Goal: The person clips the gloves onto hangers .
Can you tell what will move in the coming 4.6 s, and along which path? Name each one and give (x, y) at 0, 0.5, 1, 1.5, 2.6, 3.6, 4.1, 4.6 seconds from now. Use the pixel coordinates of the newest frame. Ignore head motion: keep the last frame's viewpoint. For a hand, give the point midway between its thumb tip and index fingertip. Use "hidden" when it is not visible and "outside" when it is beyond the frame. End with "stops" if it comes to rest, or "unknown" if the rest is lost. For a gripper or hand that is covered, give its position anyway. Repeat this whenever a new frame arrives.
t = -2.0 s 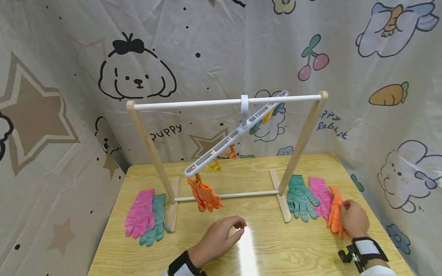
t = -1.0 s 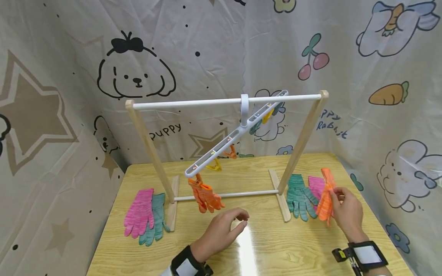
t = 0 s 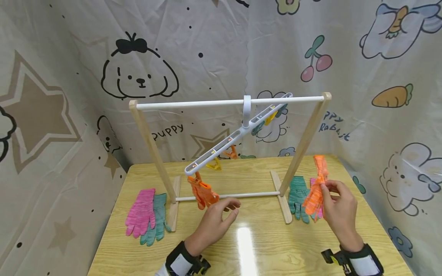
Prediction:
orange knit glove: (316, 188) (307, 188) (293, 190) (275, 191) (244, 198) (241, 198) stops
left hand: (235, 204) (229, 198) (223, 190) (218, 182) (205, 163) (200, 150) (202, 147) (203, 144)
right hand: (314, 183) (305, 184) (289, 186) (271, 188) (240, 194) stops

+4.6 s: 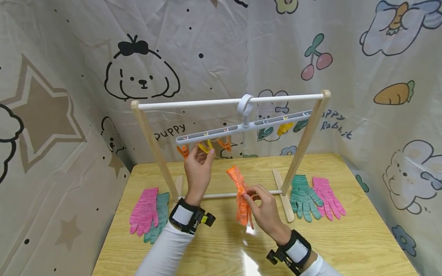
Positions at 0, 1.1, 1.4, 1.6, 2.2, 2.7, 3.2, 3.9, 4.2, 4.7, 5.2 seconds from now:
orange knit glove: (241, 196) (239, 193) (237, 191) (235, 189) (231, 183) (229, 179) stops
left hand: (204, 143) (207, 145) (208, 144) (209, 144) (212, 145) (213, 146) (213, 145) (211, 144) stops
right hand: (238, 192) (235, 189) (233, 188) (231, 187) (228, 182) (227, 177) stops

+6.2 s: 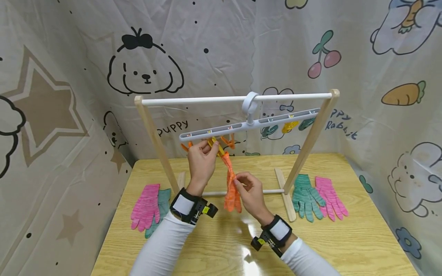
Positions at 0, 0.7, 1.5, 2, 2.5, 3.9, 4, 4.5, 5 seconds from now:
orange knit glove: (231, 182) (231, 177) (230, 172) (229, 173) (228, 173) (225, 176) stops
white hanger with colored clips: (250, 125) (250, 124) (252, 125) (254, 125) (256, 125) (259, 126) stops
left hand: (213, 140) (213, 141) (215, 142) (215, 141) (215, 143) (217, 150) (217, 150) (218, 157) (220, 166)

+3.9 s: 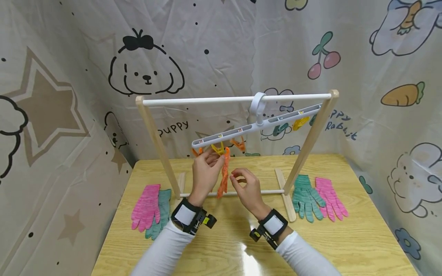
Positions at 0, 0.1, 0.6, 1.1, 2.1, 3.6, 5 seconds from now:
left hand: (217, 150) (217, 151) (218, 157) (220, 166) (220, 182) (211, 206) (164, 200)
right hand: (226, 174) (226, 174) (229, 176) (232, 179) (240, 187) (242, 204) (237, 206)

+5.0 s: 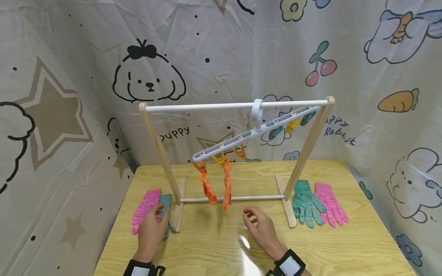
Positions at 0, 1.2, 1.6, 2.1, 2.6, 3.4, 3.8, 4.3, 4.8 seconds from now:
pink knit glove: (146, 209) (146, 209) (146, 209) (148, 205) (147, 205) (148, 203) (148, 202) (149, 200) (146, 196)
left hand: (164, 204) (150, 206) (152, 207) (152, 208) (151, 209) (146, 208) (144, 208) (145, 204) (144, 197)
right hand: (237, 211) (213, 223) (207, 227) (205, 228) (205, 228) (205, 229) (205, 228) stops

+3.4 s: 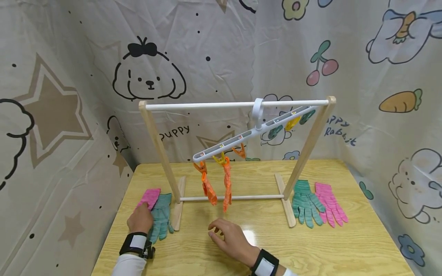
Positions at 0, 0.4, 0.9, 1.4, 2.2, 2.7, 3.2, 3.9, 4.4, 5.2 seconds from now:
pink knit glove: (147, 202) (148, 200) (148, 198) (146, 195) (145, 192) (146, 192) (152, 192) (167, 191) (184, 192) (218, 197)
left hand: (145, 206) (144, 206) (145, 203) (144, 196) (143, 192) (143, 194) (150, 196) (164, 195) (180, 198) (212, 203)
right hand: (205, 227) (204, 227) (204, 226) (204, 223) (206, 221) (211, 217) (218, 212) (231, 202) (239, 198) (247, 194)

